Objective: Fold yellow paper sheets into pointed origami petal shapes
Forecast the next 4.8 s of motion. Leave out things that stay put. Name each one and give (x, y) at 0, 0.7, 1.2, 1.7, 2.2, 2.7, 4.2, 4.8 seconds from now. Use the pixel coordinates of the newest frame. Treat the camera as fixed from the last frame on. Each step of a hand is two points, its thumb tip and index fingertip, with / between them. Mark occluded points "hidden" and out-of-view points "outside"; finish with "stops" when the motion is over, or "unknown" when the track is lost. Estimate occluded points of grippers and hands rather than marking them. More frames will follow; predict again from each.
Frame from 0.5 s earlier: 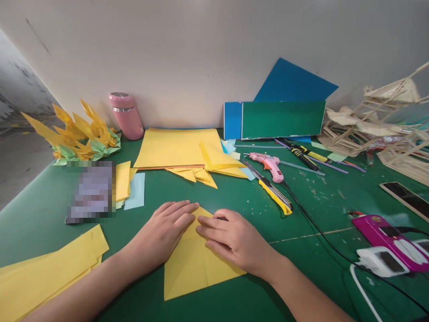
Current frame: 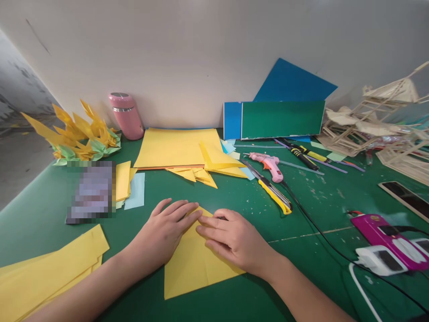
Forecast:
left hand: (178, 223)/(202, 215) (178, 225)/(202, 216) (175, 225)/(201, 219) (179, 223)/(195, 222) (178, 227)/(205, 221) (195, 236)/(205, 220) (195, 238)/(204, 221) (194, 237)/(203, 217)
right hand: (206, 240)/(195, 232) (206, 231)/(198, 216) (223, 221)/(222, 231) (212, 224)/(211, 213) (224, 207)/(213, 203) (225, 209)/(211, 208) (223, 216)/(210, 220) (223, 216)/(209, 220)

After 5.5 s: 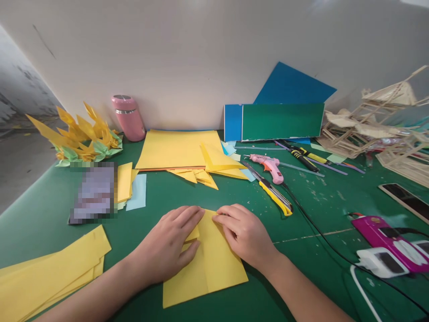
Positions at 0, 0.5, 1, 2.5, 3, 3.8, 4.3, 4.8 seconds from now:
left hand: (197, 238)/(205, 214) (192, 239)/(207, 216) (192, 241)/(206, 217) (193, 238)/(201, 219) (189, 235)/(199, 221) (175, 210)/(171, 201) (178, 213)/(175, 210) (177, 215)/(176, 211)
right hand: (225, 218)/(211, 222) (226, 220)/(211, 219) (234, 214)/(223, 223) (208, 230)/(206, 228) (211, 226)/(203, 223) (214, 232)/(195, 208) (207, 222)/(195, 216) (211, 223)/(197, 226)

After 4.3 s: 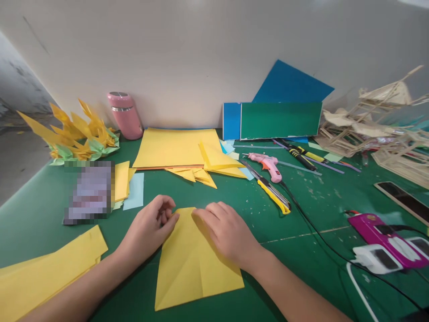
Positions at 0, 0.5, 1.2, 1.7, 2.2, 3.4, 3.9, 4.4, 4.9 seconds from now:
left hand: (177, 212)/(173, 209) (175, 214)/(174, 210) (179, 221)/(183, 230) (178, 221)/(187, 226) (177, 220)/(190, 223) (181, 222)/(181, 234) (181, 221)/(171, 230) (178, 224)/(179, 228) (188, 229)/(188, 236)
right hand: (206, 221)/(194, 215) (210, 222)/(196, 225) (208, 224)/(192, 215) (210, 224)/(191, 214) (210, 224)/(191, 214) (215, 228)/(194, 223) (215, 229)/(193, 223) (212, 227)/(194, 222) (211, 223)/(195, 221)

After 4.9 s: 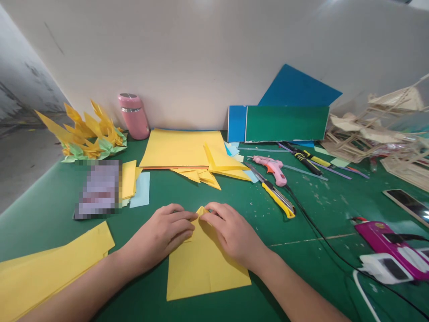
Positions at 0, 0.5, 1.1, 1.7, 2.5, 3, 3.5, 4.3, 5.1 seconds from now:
yellow origami paper square: (205, 254) (206, 253) (209, 224) (199, 230) (197, 233) (198, 236) stops
left hand: (192, 228)/(193, 235) (192, 230)/(192, 233) (191, 260)/(199, 268) (198, 271)/(205, 273) (207, 270)/(217, 256) (199, 263)/(199, 238) (199, 263)/(199, 214) (200, 265)/(199, 214) (199, 265)/(199, 220)
right hand: (215, 224)/(199, 221) (217, 222)/(202, 224) (196, 260)/(185, 234) (227, 228)/(222, 202) (223, 209)/(220, 211) (214, 225)/(204, 229) (210, 231)/(199, 230) (211, 234)/(197, 233) (209, 234)/(197, 234)

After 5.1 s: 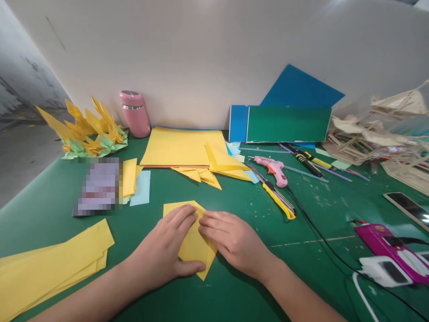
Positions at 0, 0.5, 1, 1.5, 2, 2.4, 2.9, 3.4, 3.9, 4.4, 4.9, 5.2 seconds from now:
left hand: (198, 264)/(199, 219) (199, 263)/(200, 220) (200, 262)/(202, 215) (200, 263)/(199, 224) (199, 263)/(199, 226) (199, 263)/(198, 223) (200, 263)/(198, 221) (202, 261)/(219, 232) (203, 266)/(215, 234) (204, 259)/(200, 219) (180, 210)/(173, 193) (176, 208)/(172, 194)
right hand: (210, 234)/(197, 233) (210, 235)/(197, 234) (210, 235)/(197, 233) (208, 234)/(197, 235) (206, 228)/(200, 217) (229, 227)/(222, 231) (231, 212)/(227, 214) (224, 221)/(225, 220) (228, 220)/(228, 226) (210, 224)/(200, 222) (200, 227)/(191, 230) (200, 227)/(190, 228)

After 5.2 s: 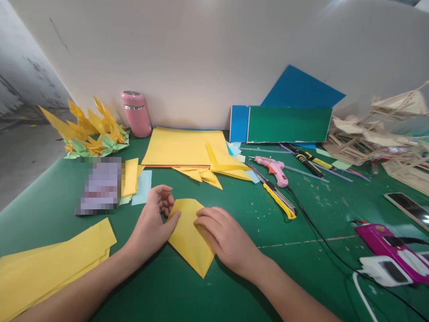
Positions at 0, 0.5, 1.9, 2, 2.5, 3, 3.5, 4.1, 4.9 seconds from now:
left hand: (177, 208)/(173, 193) (193, 224)/(197, 225) (191, 221)/(193, 230) (190, 220)/(193, 226) (190, 218)/(190, 222) (188, 216)/(189, 220) (188, 215)/(191, 221) (184, 217)/(183, 225) (175, 215)/(185, 220)
right hand: (201, 226)/(191, 227) (202, 227)/(195, 231) (202, 231)/(194, 235) stops

